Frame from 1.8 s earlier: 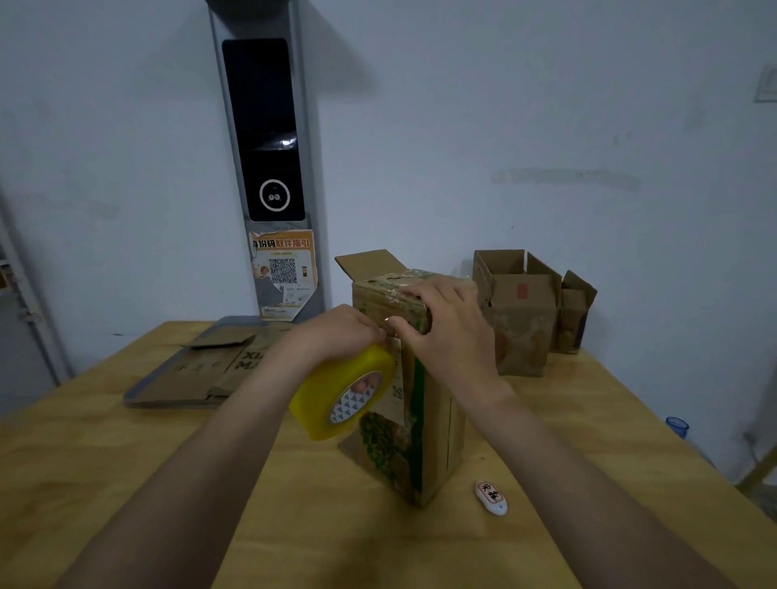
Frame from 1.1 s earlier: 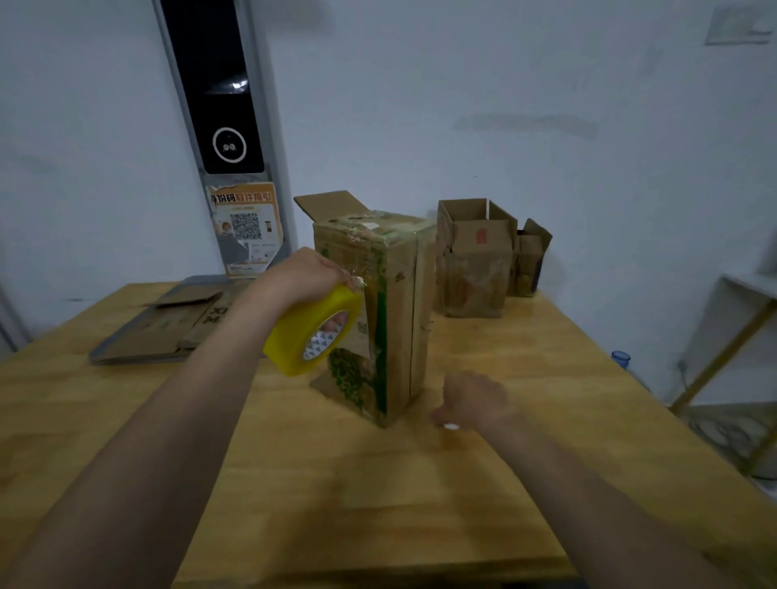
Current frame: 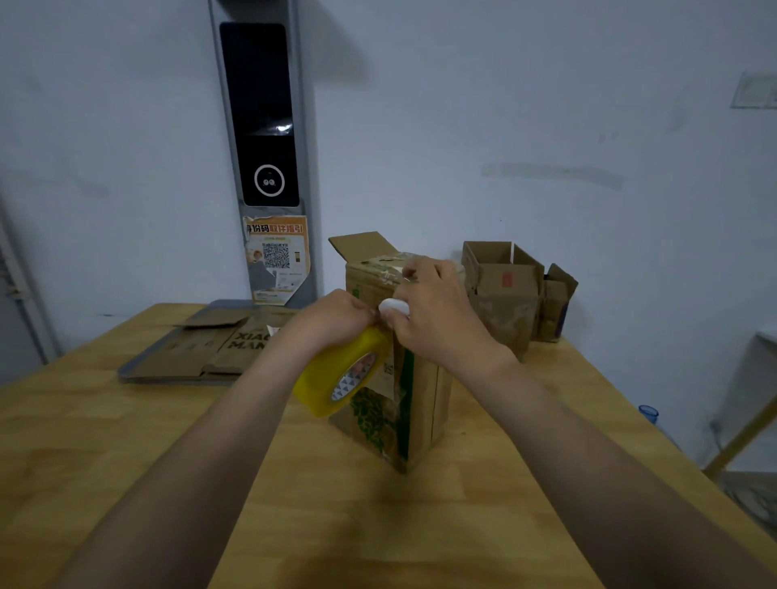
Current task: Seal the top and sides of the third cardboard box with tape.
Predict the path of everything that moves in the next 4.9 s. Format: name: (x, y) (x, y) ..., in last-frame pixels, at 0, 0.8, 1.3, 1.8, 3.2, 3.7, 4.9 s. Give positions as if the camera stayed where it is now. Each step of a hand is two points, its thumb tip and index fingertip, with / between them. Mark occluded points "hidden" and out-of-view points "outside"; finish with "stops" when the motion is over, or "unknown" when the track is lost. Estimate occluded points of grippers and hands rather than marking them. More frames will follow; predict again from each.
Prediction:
narrow cardboard box with green print: (398, 364) (401, 365) (409, 360) (409, 360) (411, 357) (405, 353) (366, 395)
yellow tape roll: (342, 372) (328, 384) (332, 422) (335, 401) (334, 354) (341, 385) (312, 403)
small white box cutter: (393, 308) (413, 333) (455, 446) (475, 495) stops
left hand: (378, 309)/(374, 327) (367, 319)/(378, 333) (367, 358)/(377, 371) (362, 330)/(379, 345) (348, 283)/(343, 292) (354, 338)/(357, 334) (351, 377)/(332, 362)
right hand: (386, 302)/(394, 307) (401, 336)/(419, 350) (461, 452)/(455, 448) (474, 350)/(465, 340) (412, 259)/(439, 281) (427, 381)/(456, 319) (416, 378)/(393, 349)

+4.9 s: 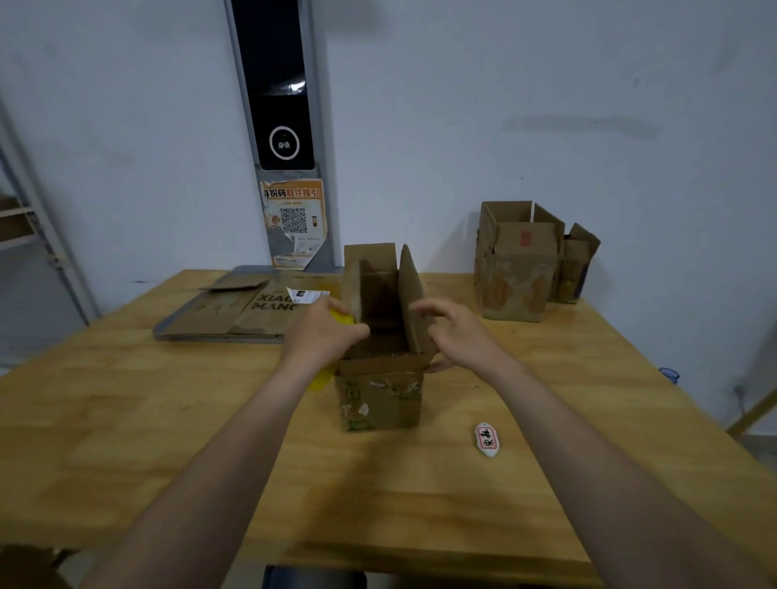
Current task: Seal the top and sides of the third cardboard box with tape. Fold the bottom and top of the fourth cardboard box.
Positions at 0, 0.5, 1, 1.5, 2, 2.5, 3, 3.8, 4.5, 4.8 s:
narrow cardboard box with green print: (381, 346) (384, 349) (383, 350) (430, 322) (448, 277) (445, 268) (449, 274) stops
yellow tape roll: (330, 352) (310, 364) (306, 377) (377, 340) (411, 284) (396, 263) (281, 302) (249, 316) (214, 262) (180, 238)
XIAOMAN cardboard box: (249, 307) (249, 307) (249, 307) (249, 307) (249, 307) (249, 307) (249, 307) (275, 307) (286, 298) (301, 278)
left hand: (366, 328)/(348, 315) (324, 322)/(320, 313) (352, 352)/(328, 336) (408, 325)/(390, 309) (435, 276)/(420, 265) (411, 273)/(401, 258) (313, 314)/(309, 294) (274, 330)/(282, 312) (258, 268)/(247, 249) (242, 245)/(220, 224)
right hand: (429, 328)/(406, 301) (404, 371)/(420, 321) (400, 353)/(418, 303) (444, 329)/(459, 293) (465, 279)/(475, 256) (468, 271)/(473, 237) (397, 307)/(399, 292) (326, 335)/(338, 325) (332, 270)/(338, 280) (345, 230)/(346, 239)

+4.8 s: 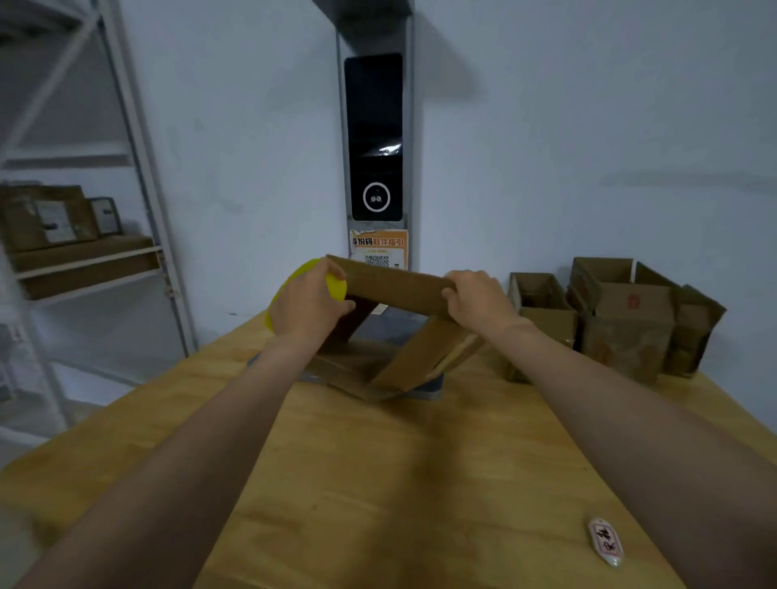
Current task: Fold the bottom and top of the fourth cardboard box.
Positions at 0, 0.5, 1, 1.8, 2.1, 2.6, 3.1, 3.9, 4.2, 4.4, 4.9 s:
yellow tape roll: (305, 291) (326, 283) (338, 289) (399, 333) (405, 355) (352, 354) (364, 351) (408, 364) (410, 367) (405, 362) (400, 371)
XIAOMAN cardboard box: (391, 328) (428, 316) (459, 348) (511, 359) (506, 359) (498, 379) (511, 389) (535, 388) (534, 398) (534, 391) (524, 397)
left hand: (355, 299)/(339, 280) (358, 294)/(330, 271) (360, 310)/(333, 280) (422, 306)/(393, 280) (436, 323)/(400, 301) (360, 299)/(346, 302) (391, 304)/(368, 306) (437, 311)/(435, 321) (468, 300)/(442, 312) (463, 310)/(436, 314) (446, 355)/(426, 341)
right hand: (450, 289)/(450, 297) (513, 270)/(510, 262) (568, 290)/(565, 285) (495, 354)/(491, 310) (477, 343)/(464, 311) (599, 357)/(582, 333) (641, 369)/(630, 343) (675, 317)/(670, 334) (637, 325)/(686, 282) (618, 319)/(672, 260) (575, 321)/(600, 250)

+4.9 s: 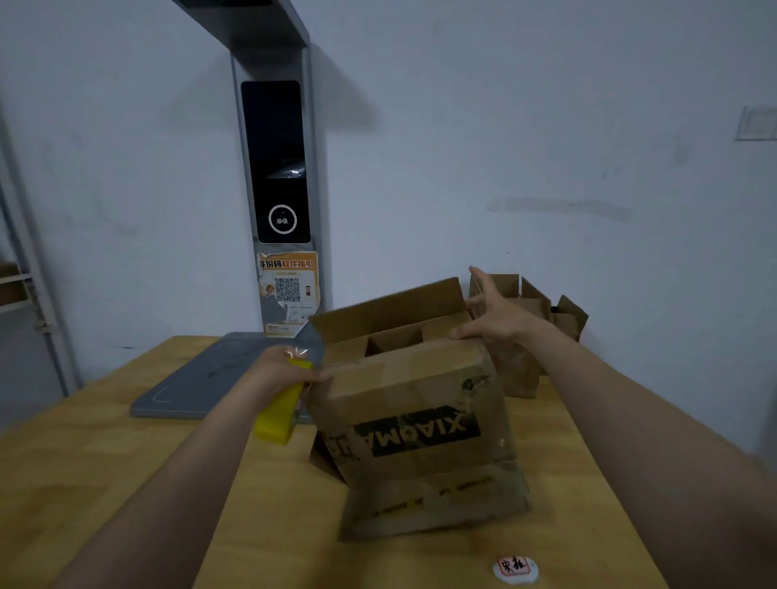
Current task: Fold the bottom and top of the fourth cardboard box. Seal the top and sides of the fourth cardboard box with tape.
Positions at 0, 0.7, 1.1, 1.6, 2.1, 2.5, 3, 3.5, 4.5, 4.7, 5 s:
yellow tape roll: (282, 401) (313, 408) (292, 403) (403, 354) (383, 351) (400, 341) (416, 340) (428, 340) (406, 344) stops
XIAOMAN cardboard box: (413, 413) (423, 446) (412, 453) stops
left hand: (331, 380)/(312, 366) (354, 368)/(338, 365) (321, 355)/(317, 359) (393, 309)/(396, 317) (350, 317)/(360, 331) (356, 326)/(367, 345) (370, 350)/(369, 355) (353, 341)/(354, 345) (294, 377)/(292, 382) (305, 388)/(304, 393) (322, 391)/(324, 408)
right hand: (450, 336)/(472, 269) (467, 374)/(472, 363) (457, 378)/(456, 375) (462, 377)/(469, 379) (383, 384)/(399, 351) (407, 334)/(415, 324) (435, 344)/(431, 318) (447, 343)/(452, 327) (422, 338)/(427, 316) (426, 341)/(430, 320) (427, 345)/(431, 321)

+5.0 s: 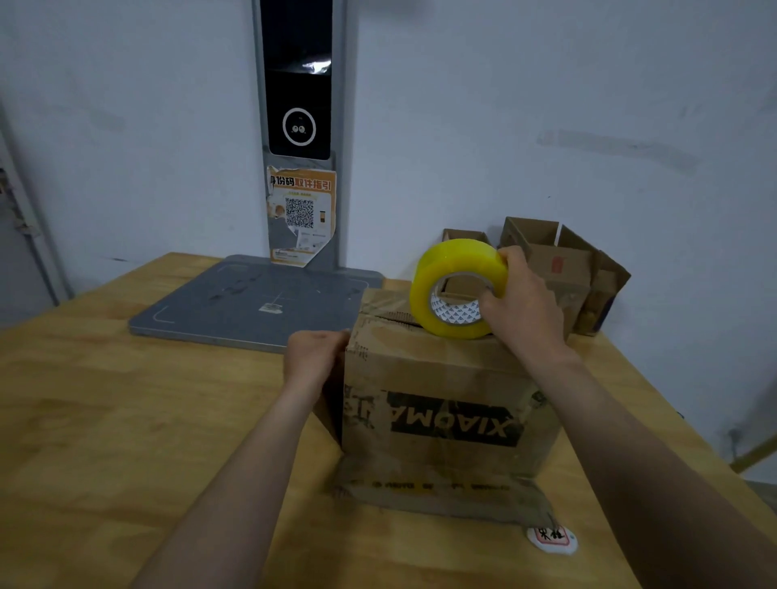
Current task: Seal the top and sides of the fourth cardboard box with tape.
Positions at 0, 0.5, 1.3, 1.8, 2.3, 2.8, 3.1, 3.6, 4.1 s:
yellow tape roll: (459, 289) (461, 287) (512, 289) (501, 290) (404, 284) (395, 282) (403, 283) (444, 285) (438, 281)
XIAOMAN cardboard box: (449, 407) (449, 410) (454, 405) (448, 407) (359, 413) (352, 406) stops
left hand: (352, 328)/(353, 347) (373, 283)/(364, 264) (416, 332)/(390, 285) (449, 337)/(400, 291) (374, 328)/(336, 301) (370, 321)/(333, 298) (368, 321)/(329, 290) (388, 332)/(352, 292) (424, 366)/(391, 295)
right hand: (483, 290)/(492, 262) (480, 290)/(493, 259) (532, 289)/(536, 269) (517, 293)/(528, 283) (422, 282)/(438, 281) (413, 279)/(433, 271) (423, 273)/(421, 226) (455, 301)/(471, 267) (462, 279)/(472, 234)

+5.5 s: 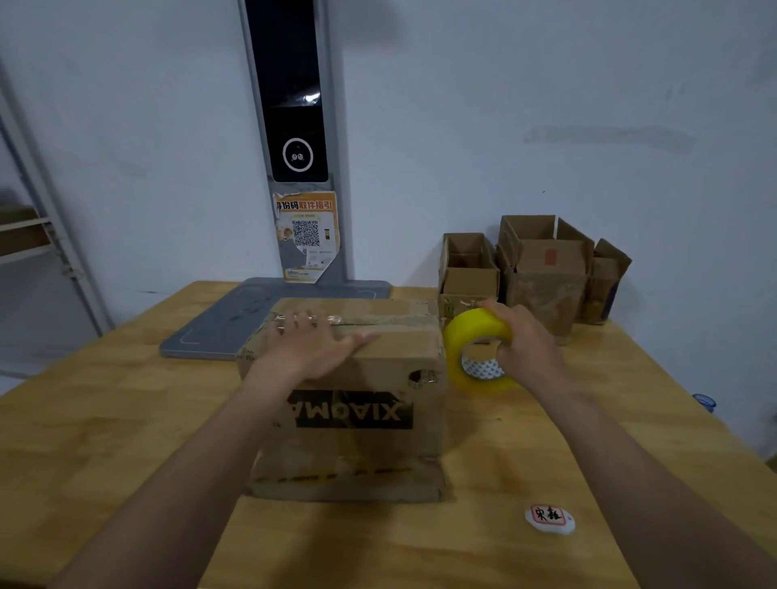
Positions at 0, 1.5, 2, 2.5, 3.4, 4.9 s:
yellow tape roll: (482, 351) (415, 531) (415, 531) (387, 429) (392, 461) (391, 463)
small white box cutter: (550, 519) (550, 519) (550, 519) (550, 519) (550, 519) (455, 404)
XIAOMAN cardboard box: (346, 398) (394, 368) (417, 360) (414, 359) (416, 360) (420, 370)
left hand: (374, 328)/(326, 310) (366, 441)/(396, 400) (377, 363)/(398, 334) (395, 372)/(395, 372) (400, 399)/(405, 409) (406, 404)/(411, 414)
right hand: (504, 345)/(480, 302) (434, 412)/(416, 383) (434, 344)/(429, 346) (396, 352)/(429, 340) (392, 373)/(424, 337) (442, 402)/(457, 425)

